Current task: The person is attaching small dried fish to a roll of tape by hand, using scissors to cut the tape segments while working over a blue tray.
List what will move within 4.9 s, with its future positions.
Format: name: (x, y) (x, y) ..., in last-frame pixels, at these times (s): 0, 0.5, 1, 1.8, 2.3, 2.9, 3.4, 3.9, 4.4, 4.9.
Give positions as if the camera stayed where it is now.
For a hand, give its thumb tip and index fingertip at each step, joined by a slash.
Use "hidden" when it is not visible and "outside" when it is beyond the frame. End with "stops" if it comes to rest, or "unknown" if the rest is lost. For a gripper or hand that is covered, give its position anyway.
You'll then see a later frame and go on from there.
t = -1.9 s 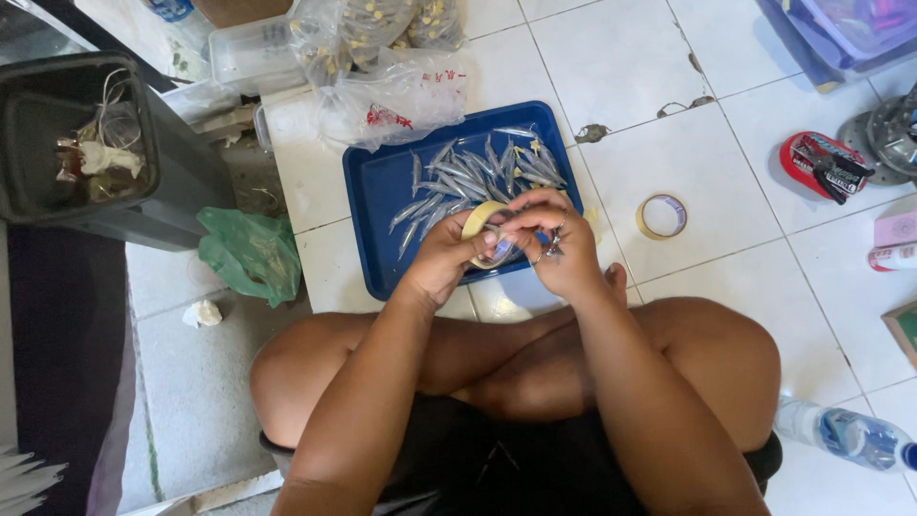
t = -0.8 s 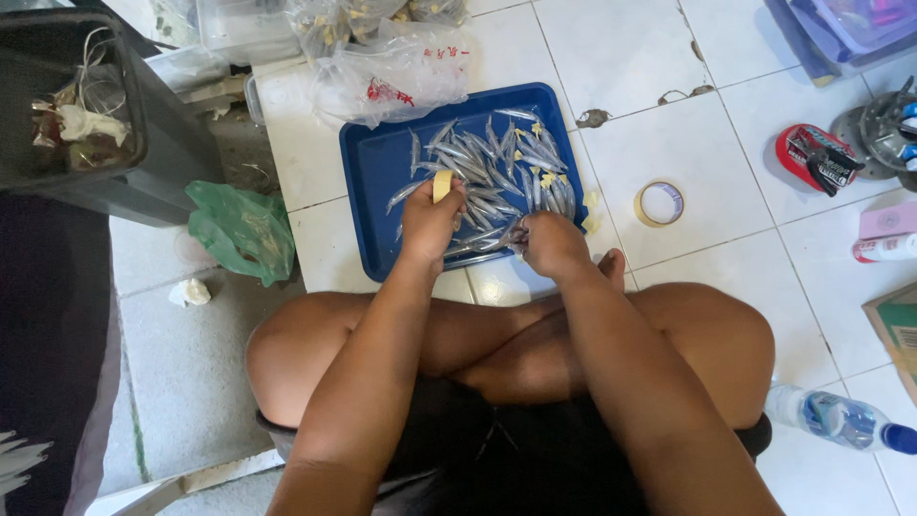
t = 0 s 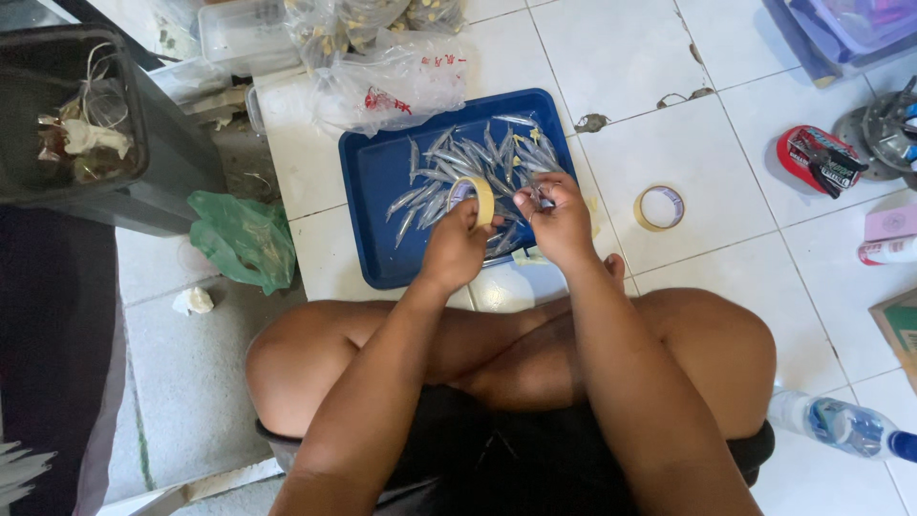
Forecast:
yellow masking tape roll: (471, 202) (481, 202) (494, 206) (471, 197) (454, 183) (481, 188) (490, 192) (498, 196) (500, 198) (498, 205)
small metal scissors: (536, 198) (527, 212) (530, 210) (499, 239) (498, 232) (503, 233) (501, 232) (509, 229) (506, 230) (501, 246)
left hand: (488, 227)/(496, 213) (495, 234)/(497, 217) (495, 239)/(494, 229) (462, 201)/(474, 183) (457, 198)/(456, 175) (471, 203)/(479, 180) (477, 211)/(486, 187) (480, 218)/(496, 193) stops
right hand: (519, 196)/(521, 190) (512, 205)/(507, 195) (523, 213)/(526, 200) (491, 244)/(493, 231) (481, 234)/(489, 215) (538, 229)/(499, 293) (539, 227)/(502, 292) (558, 222)/(518, 288) (545, 224)/(536, 291) (513, 243)/(535, 305)

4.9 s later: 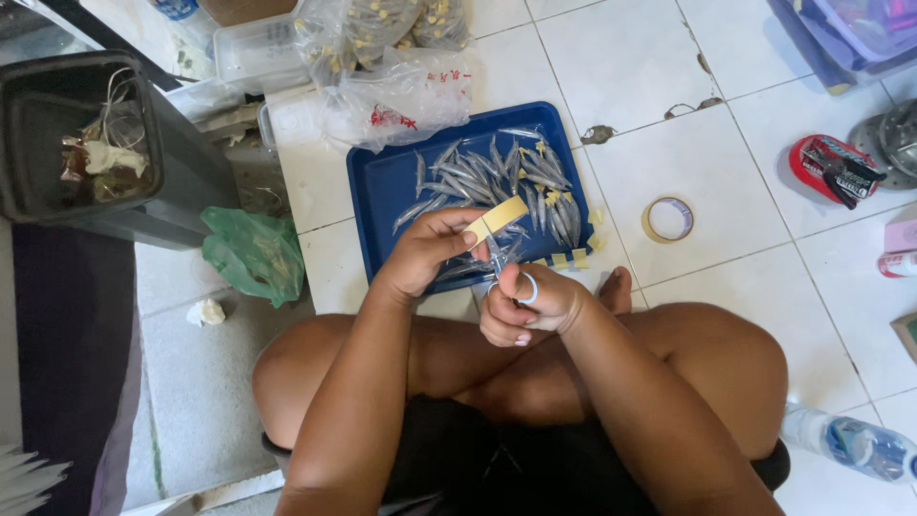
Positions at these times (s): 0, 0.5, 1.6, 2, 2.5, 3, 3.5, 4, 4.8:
yellow masking tape roll: (496, 221) (466, 198) (472, 222) (432, 216) (429, 212) (453, 206) (476, 212) (484, 211) (457, 197)
small metal scissors: (499, 262) (562, 214) (553, 209) (501, 260) (493, 256) (538, 213) (523, 221) (524, 222) (499, 252)
small yellow tape piece: hidden (479, 213) (504, 223) (504, 285) (505, 276) stops
left hand: (478, 240)/(494, 215) (478, 221)/(471, 189) (491, 242)/(477, 198) (438, 217)/(417, 193) (430, 215)/(412, 195) (468, 210)/(462, 210) (506, 240)/(493, 220) (494, 236)/(494, 238) (460, 211)/(471, 187)
right hand: (510, 259)/(534, 321) (507, 229)/(502, 242) (514, 220)/(523, 206) (507, 275)/(503, 263) (513, 270)/(510, 254) (515, 210)/(529, 205) (503, 212)/(508, 203) (515, 220)/(520, 212) (474, 246)/(481, 229)

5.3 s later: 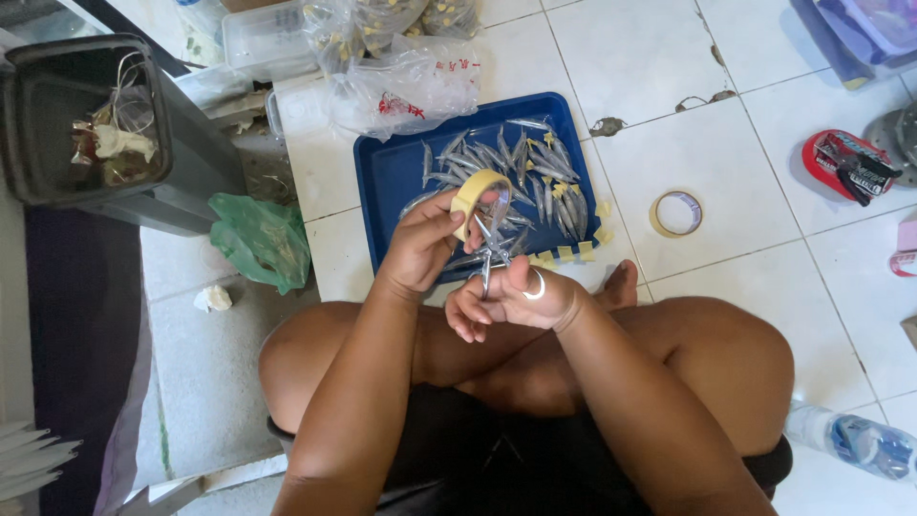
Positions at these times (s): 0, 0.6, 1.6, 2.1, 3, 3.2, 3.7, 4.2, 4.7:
yellow masking tape roll: (480, 202) (492, 211) (493, 219) (463, 194) (460, 200) (448, 197) (452, 200) (458, 202) (460, 203)
small metal scissors: (493, 244) (496, 244) (491, 262) (568, 203) (522, 228) (501, 248) (493, 260) (489, 262) (487, 265)
small yellow tape piece: hidden hidden hidden (475, 213) (493, 237) (483, 261) (488, 276) stops
left hand: (459, 216)/(486, 196) (475, 235)/(502, 209) (474, 249)/(503, 227) (485, 213)/(479, 187) (486, 212)/(470, 192) (471, 201)/(459, 190) (472, 204)/(462, 195) stops
right hand: (529, 252)/(481, 320) (546, 241)/(500, 317) (524, 259)/(508, 334) (512, 209)/(514, 216) (500, 228)/(499, 228) (490, 250)/(496, 249) (496, 272)/(497, 261) (496, 274)/(494, 261) (492, 279)/(492, 261)

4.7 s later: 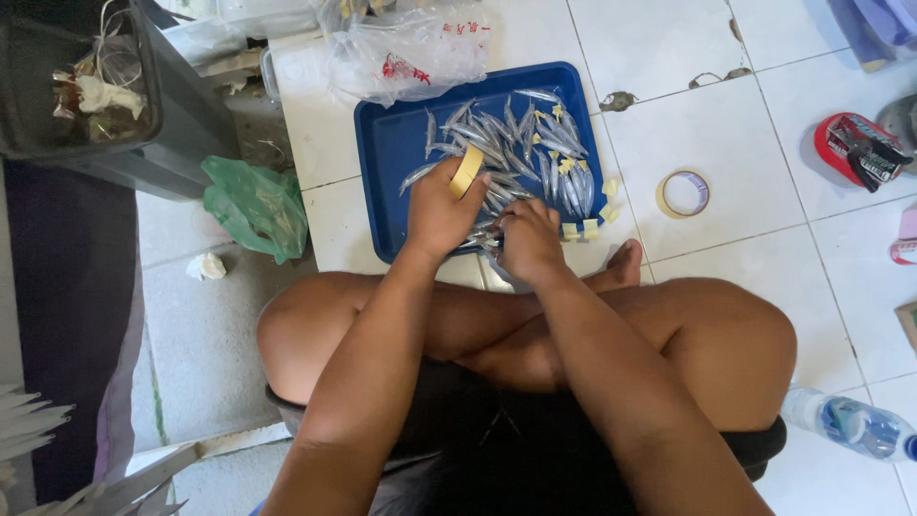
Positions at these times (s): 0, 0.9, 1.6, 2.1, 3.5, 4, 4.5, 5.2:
yellow masking tape roll: (467, 172) (497, 183) (486, 176) (483, 170) (519, 196) (516, 199) (483, 168) (490, 176)
small metal scissors: (490, 239) (542, 207) (547, 219) (525, 242) (526, 225) (518, 240) (599, 184) (585, 181)
left hand: (485, 177)/(475, 169) (521, 209)/(525, 187) (500, 194)/(502, 205) (480, 186)/(500, 179) (495, 231)/(536, 210) (492, 232)/(526, 226) (507, 200)/(504, 179) (516, 206)/(504, 201)
right hand: (494, 254)/(495, 236) (516, 185)/(516, 182) (531, 195)/(535, 196) (502, 219)/(499, 206) (586, 219)/(545, 293) (538, 243)/(553, 315) (545, 206)/(528, 231) (530, 198)/(529, 188)

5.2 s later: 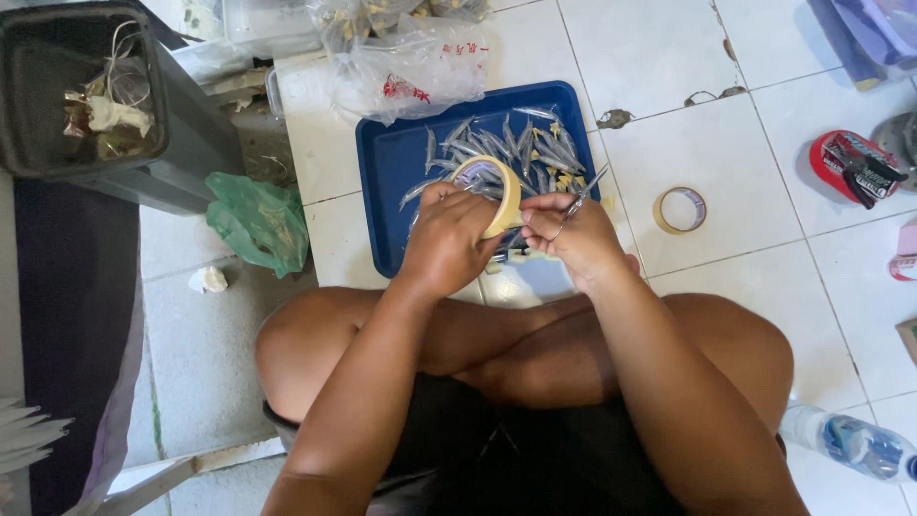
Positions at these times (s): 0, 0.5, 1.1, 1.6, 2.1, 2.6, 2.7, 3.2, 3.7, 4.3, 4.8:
yellow masking tape roll: (484, 196) (489, 236) (465, 241) (476, 243) (480, 240) (395, 195) (394, 196) (398, 195) (398, 192) (483, 204) (492, 199)
small metal scissors: (577, 201) (569, 198) (538, 232) (521, 231) (553, 220) (463, 272) (456, 271) (440, 260) (447, 261) (507, 231) (545, 207)
small yellow tape piece: (513, 219) hidden hidden (488, 220) (495, 217) hidden hidden hidden hidden hidden hidden
left hand: (508, 226)/(497, 221) (500, 236)/(502, 226) (482, 219)/(472, 199) (488, 215)/(481, 197) (485, 206)/(482, 190) (398, 166)/(385, 154) (400, 169)/(388, 155) (406, 170)/(393, 155) (401, 173)/(389, 156) (516, 239)/(516, 223) (493, 227)/(481, 158)
right hand: (524, 217)/(523, 207) (518, 214)/(511, 212) (497, 242)/(501, 223) (486, 235)/(498, 208) (512, 208)/(507, 202) (487, 273)/(468, 264) (477, 268)/(466, 262) (465, 256)/(458, 248) (466, 275)/(459, 248) (508, 240)/(506, 237) (526, 214)/(530, 210)

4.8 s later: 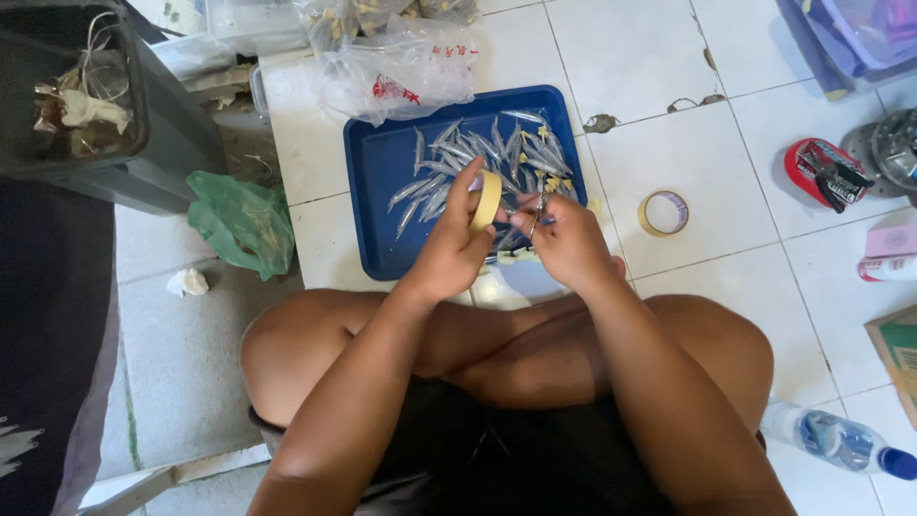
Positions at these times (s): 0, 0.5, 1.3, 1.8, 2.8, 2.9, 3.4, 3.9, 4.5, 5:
yellow masking tape roll: (486, 201) (484, 209) (506, 208) (472, 191) (486, 199) (489, 203) (494, 204) (497, 210) stops
small metal scissors: (537, 209) (529, 223) (540, 213) (512, 247) (508, 255) (506, 252) (509, 245) (512, 239) (507, 243) (505, 259)
left hand: (486, 228)/(476, 160) (503, 238)/(492, 168) (513, 244)/(514, 224) (483, 215)/(488, 206) (468, 211)/(501, 179) (472, 215)/(505, 185) (474, 213)/(508, 187) (483, 229)/(517, 193) (480, 240)/(520, 207) (481, 241)/(518, 211)
right hand: (519, 215)/(522, 212) (510, 211)/(510, 206) (537, 220)/(540, 207) (512, 251)/(511, 238) (533, 262)/(505, 321) (537, 256)/(504, 320) (550, 251)/(513, 316) (564, 241)/(528, 314) (556, 242)/(528, 312) (540, 257)/(541, 317)

